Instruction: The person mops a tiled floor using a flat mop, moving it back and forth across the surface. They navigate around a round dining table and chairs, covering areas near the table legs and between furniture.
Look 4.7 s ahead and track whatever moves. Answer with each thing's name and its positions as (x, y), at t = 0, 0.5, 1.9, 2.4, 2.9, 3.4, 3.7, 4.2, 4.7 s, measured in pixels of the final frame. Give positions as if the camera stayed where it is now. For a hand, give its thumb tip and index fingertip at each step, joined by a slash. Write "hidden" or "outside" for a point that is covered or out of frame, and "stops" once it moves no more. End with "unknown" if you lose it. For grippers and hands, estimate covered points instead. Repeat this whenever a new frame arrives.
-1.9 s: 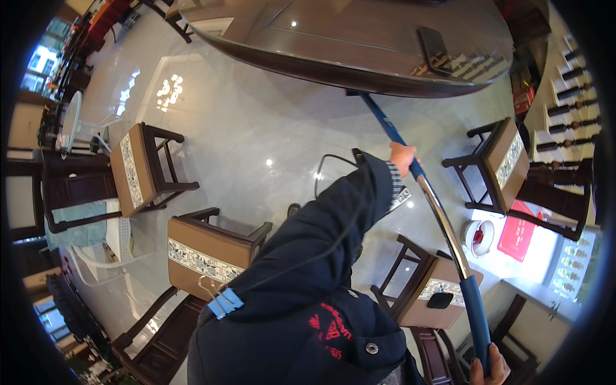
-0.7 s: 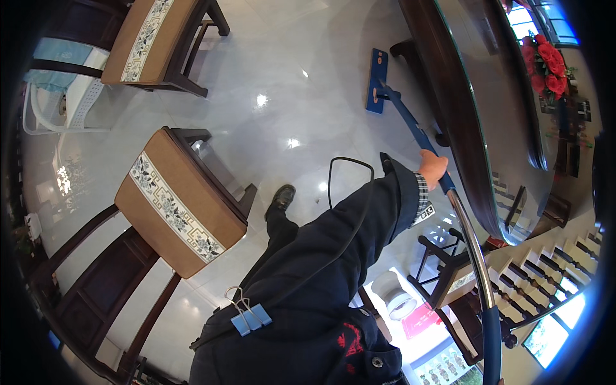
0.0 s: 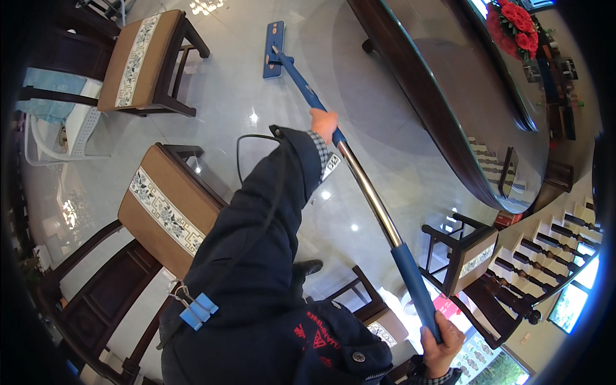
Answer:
blue flat mop with metal pole: (318, 106) (412, 175) (380, 116) (399, 145) (371, 97) (325, 143) (323, 187) (411, 241) (413, 213)
left hand: (334, 114)/(325, 112) (419, 190)/(401, 181) (391, 131)/(380, 126) (410, 163)/(396, 157) (384, 113)/(375, 111) (336, 152)/(328, 148) (332, 197)/(330, 196) (413, 255)/(408, 252) (417, 226)/(413, 226)
right hand: (425, 331)/(439, 315) outside (416, 303)/(427, 288) (444, 330)/(452, 317) (409, 298)/(421, 280) (395, 332)/(407, 314) (378, 350)/(386, 337) (381, 367)/(391, 356) (386, 356)/(396, 343)

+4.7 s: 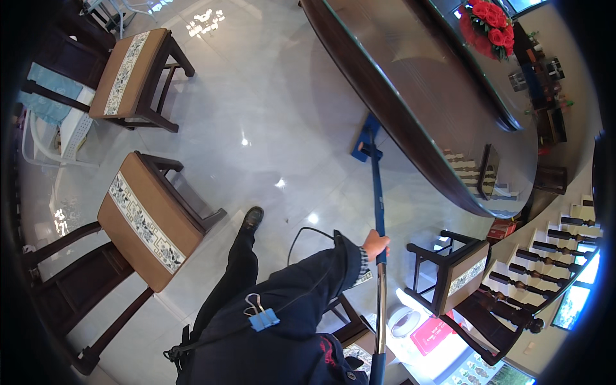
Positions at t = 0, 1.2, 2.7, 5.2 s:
blue flat mop with metal pole: (380, 223) (272, 200) (396, 292) (455, 267)
left hand: (388, 239)/(384, 239) (285, 208)/(283, 209) (370, 278)/(368, 278) (408, 216)/(404, 217)
right hand: (351, 378)/(365, 365) (352, 377)/(357, 372) outside (478, 381)/(479, 378)

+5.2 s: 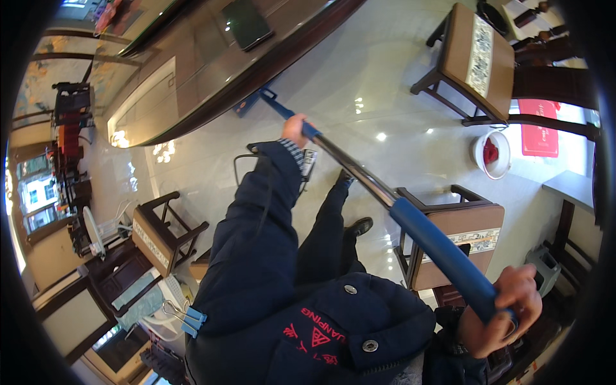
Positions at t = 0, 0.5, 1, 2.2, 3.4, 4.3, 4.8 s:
blue flat mop with metal pole: (313, 134) (349, 200) (312, 153) (389, 174) (440, 105) (459, 18) (409, 18)
left hand: (303, 114)/(303, 119) (368, 200)/(369, 204) (301, 130)/(303, 135) (344, 140)/(348, 146) (436, 82)/(436, 90) (409, 19)/(407, 22) (376, 21)/(374, 20)

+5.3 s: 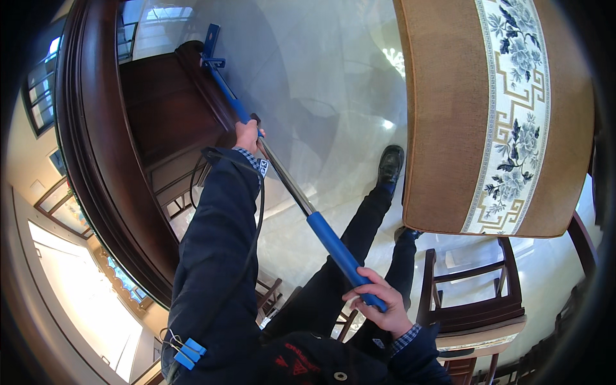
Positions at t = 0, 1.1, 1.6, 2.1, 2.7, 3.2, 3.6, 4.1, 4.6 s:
blue flat mop with metal pole: (263, 146) (346, 220) (303, 167) (263, 118) (287, 162) (327, 214) (376, 280) (230, 81) (245, 105)
left hand: (254, 121)/(252, 122) (367, 211)/(358, 210) (321, 168)/(311, 165) (275, 120)/(271, 121) (307, 159)/(300, 160) (366, 200)/(355, 197) (404, 273)/(395, 270) (244, 56)/(245, 60) (262, 69)/(257, 71)
right hand: (363, 304)/(358, 293) outside (421, 364)/(432, 355) (369, 275)/(379, 270) (424, 340)/(436, 335) outside unknown

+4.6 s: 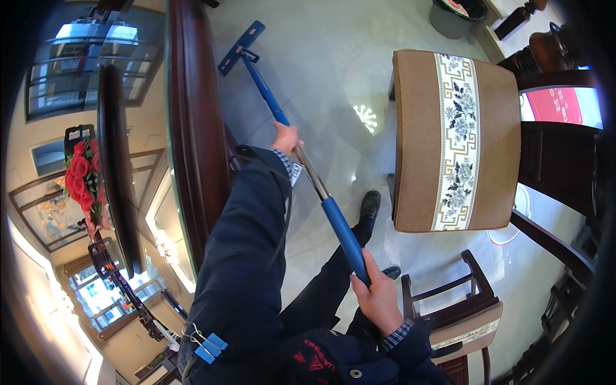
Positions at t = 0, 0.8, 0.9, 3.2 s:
blue flat mop with metal pole: (298, 151) (366, 335) (368, 338) outside
left hand: (295, 126)/(289, 126) (384, 336)/(364, 319) (386, 336)/(370, 320) (365, 298)/(361, 293)
right hand: (355, 280)/(369, 253) outside outside unknown

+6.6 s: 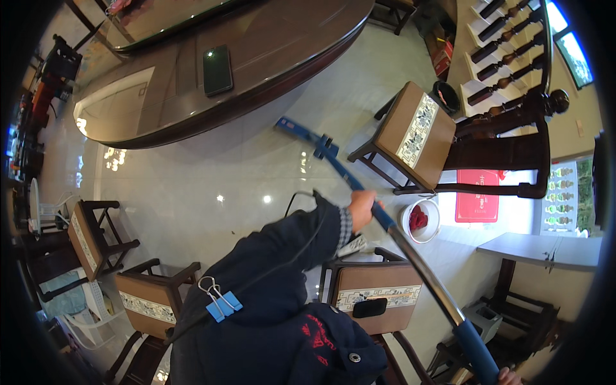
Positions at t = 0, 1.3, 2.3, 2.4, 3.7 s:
blue flat mop with metal pole: (381, 216) (331, 259) (299, 184) (286, 191) (314, 297)
left hand: (375, 193)/(372, 193) (329, 222)/(327, 224) (315, 159)/(314, 161) (300, 166)/(300, 168) (328, 233)/(328, 233)

